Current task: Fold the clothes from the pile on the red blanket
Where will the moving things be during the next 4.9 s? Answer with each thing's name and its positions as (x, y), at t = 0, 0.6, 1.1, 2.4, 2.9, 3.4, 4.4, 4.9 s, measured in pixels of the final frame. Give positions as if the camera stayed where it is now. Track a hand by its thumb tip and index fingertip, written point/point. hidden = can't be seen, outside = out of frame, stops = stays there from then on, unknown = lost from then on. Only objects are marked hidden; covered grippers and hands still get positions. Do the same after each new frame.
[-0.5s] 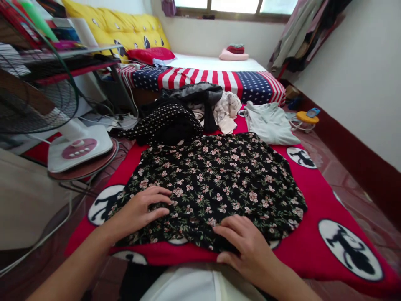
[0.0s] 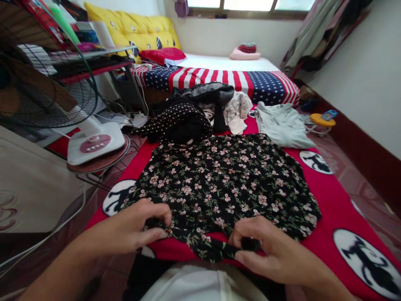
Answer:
black floral dress: (219, 186) (213, 182) (212, 180) (216, 178) (226, 173) (229, 173) (232, 173) (234, 172)
left hand: (166, 230)/(167, 231) (173, 206)/(171, 199) (154, 217)/(151, 217) (113, 213)/(117, 214) (154, 180)/(155, 166) (146, 185)/(139, 187) (175, 183)/(179, 172) (167, 180)/(170, 175)
right hand: (241, 253)/(241, 257) (277, 191)/(274, 189) (292, 192)/(292, 194) (257, 172)/(261, 171) (259, 160)/(263, 159) (249, 167)/(251, 161) (208, 179)/(203, 178) (204, 186)/(197, 182)

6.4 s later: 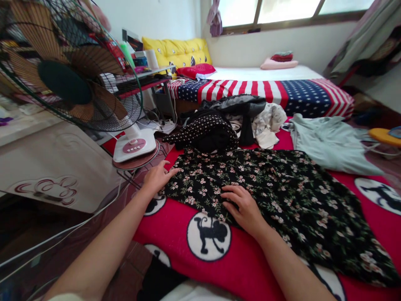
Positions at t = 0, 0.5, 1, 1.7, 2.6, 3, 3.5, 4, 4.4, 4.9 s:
black floral dress: (262, 194) (240, 190) (238, 189) (237, 189) (238, 192) (239, 192) (235, 190) (242, 186) stops
right hand: (225, 201)/(221, 197) (350, 262)/(342, 251) (379, 256)/(371, 259) (323, 188)/(317, 186) (337, 134)/(337, 135) (357, 129)/(358, 130) (292, 193)/(291, 186) (320, 192)/(319, 192) (309, 213)/(308, 211) (317, 221)/(318, 220)

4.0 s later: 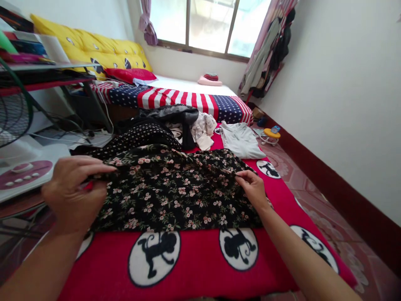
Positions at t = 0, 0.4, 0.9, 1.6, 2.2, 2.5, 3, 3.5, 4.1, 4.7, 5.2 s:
black floral dress: (182, 189) (186, 192) (187, 190) (196, 190) (190, 191) (188, 191) (189, 192) (187, 190) (188, 190) (200, 188) (200, 189)
left hand: (102, 176)/(114, 170) (146, 199)/(153, 197) (212, 218)/(219, 193) (194, 196)/(202, 191) (132, 207)/(127, 207) (93, 167)/(95, 169) (96, 210)/(105, 215) (207, 196)/(220, 197) (221, 222)/(222, 192) (165, 234)/(171, 205) (122, 196)/(123, 196)
right hand: (236, 177)/(237, 177) (234, 194)/(233, 193) (237, 198)/(237, 198) (242, 196)/(241, 197) (242, 194)/(240, 195) (243, 196)/(240, 194) (233, 206)/(236, 213) (235, 197)/(234, 197) (241, 203)/(237, 200) (228, 211)/(232, 210) (228, 210)/(231, 209)

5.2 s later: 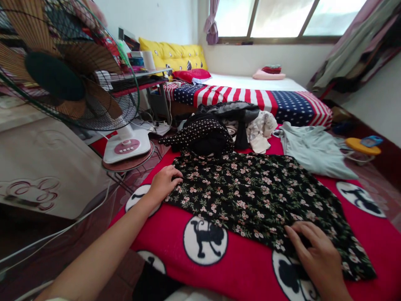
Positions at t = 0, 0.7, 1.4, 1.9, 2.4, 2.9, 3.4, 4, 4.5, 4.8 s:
black floral dress: (254, 194) (249, 196) (241, 193) (235, 192) (234, 194) (233, 202) (231, 219) (229, 215) (226, 216) (228, 219)
left hand: (181, 178)/(182, 178) (188, 194)/(193, 193) (197, 190)/(195, 193) (185, 206)/(192, 183) (164, 193)/(185, 184) (156, 205)/(177, 202) (170, 229)/(180, 211) (236, 197)/(243, 188) (236, 196)/(242, 189) (235, 192)/(240, 193)
right hand: (289, 230)/(291, 229) (275, 235)/(274, 227) (255, 185)/(258, 189) (268, 196)/(268, 185) (343, 265)/(320, 226) (373, 275)/(335, 247) outside/(342, 273) (283, 164)/(287, 162) (290, 213)/(293, 215) (292, 191)/(293, 191)

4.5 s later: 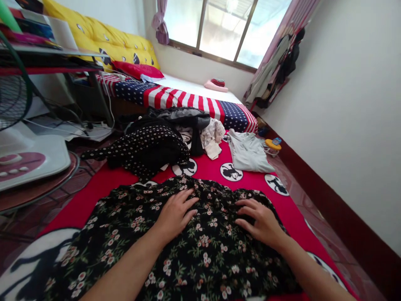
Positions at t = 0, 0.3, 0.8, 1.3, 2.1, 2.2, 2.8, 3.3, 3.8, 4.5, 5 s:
left hand: (194, 209)/(199, 200) (192, 206)/(197, 206) (190, 206)/(196, 206) (178, 195)/(185, 177) (173, 193)/(176, 176) (173, 192)/(176, 175) (174, 193)/(177, 180) stops
right hand: (240, 214)/(242, 215) (239, 193)/(240, 192) (246, 174)/(246, 177) (245, 186)/(247, 179) (243, 170)/(240, 167) (242, 167)/(243, 158) (239, 182)/(236, 179) (232, 203)/(233, 195) (252, 179)/(252, 181) (261, 149)/(261, 146) (225, 204)/(227, 197)

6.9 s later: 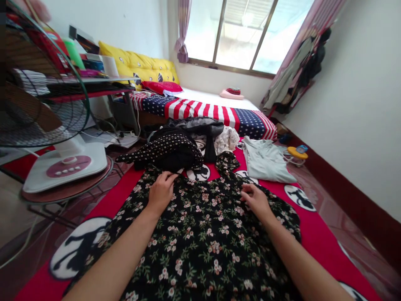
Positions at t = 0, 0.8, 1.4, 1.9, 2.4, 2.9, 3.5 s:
black floral dress: (200, 234) (197, 236) (194, 246) (203, 245) (208, 250) (206, 250) (200, 249)
left hand: (172, 182)/(178, 176) (170, 180)/(176, 175) (172, 184)/(181, 176) (173, 179)/(177, 178) (152, 187)/(158, 188) (147, 220)/(140, 223) (188, 202)/(188, 197)
right hand: (242, 190)/(241, 186) (243, 152)/(244, 153) (270, 266)/(267, 265) (243, 244)/(237, 232) (269, 233)/(266, 224) (266, 278)/(261, 278) (293, 210)/(291, 208)

